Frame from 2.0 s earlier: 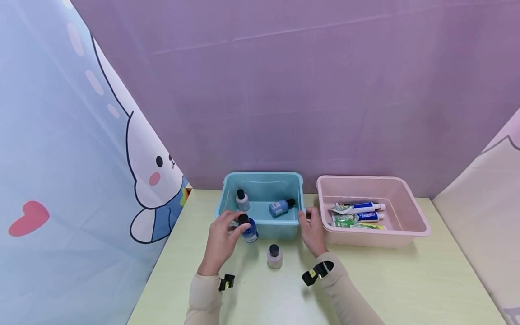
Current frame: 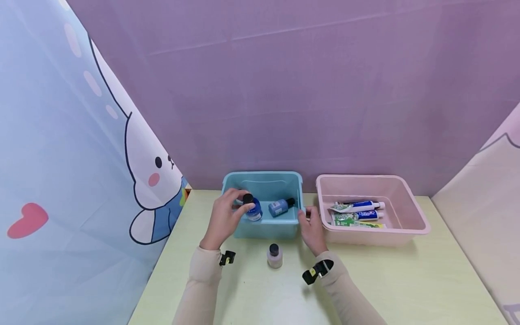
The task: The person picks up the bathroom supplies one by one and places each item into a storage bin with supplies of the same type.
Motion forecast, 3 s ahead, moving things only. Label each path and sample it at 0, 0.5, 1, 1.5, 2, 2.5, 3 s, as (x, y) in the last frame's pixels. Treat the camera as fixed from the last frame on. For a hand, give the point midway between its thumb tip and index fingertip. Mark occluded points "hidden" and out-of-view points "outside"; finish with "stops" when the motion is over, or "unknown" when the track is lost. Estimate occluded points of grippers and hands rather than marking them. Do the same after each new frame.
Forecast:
dark blue bottle with black cap: (253, 209) (255, 202) (253, 199) (254, 196) (252, 195) (254, 196) hidden
left hand: (251, 200) (254, 194) (254, 189) stops

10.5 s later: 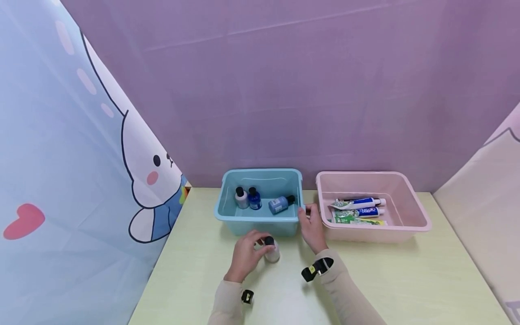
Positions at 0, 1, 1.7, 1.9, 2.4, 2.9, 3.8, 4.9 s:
pale pink bottle with black cap: (271, 250) (269, 241) (267, 236) (267, 233) (264, 227) (258, 214) (250, 198) (246, 198)
left hand: (271, 242) (267, 232) (265, 225) (264, 223) (261, 216) (255, 202) (249, 186) (247, 189)

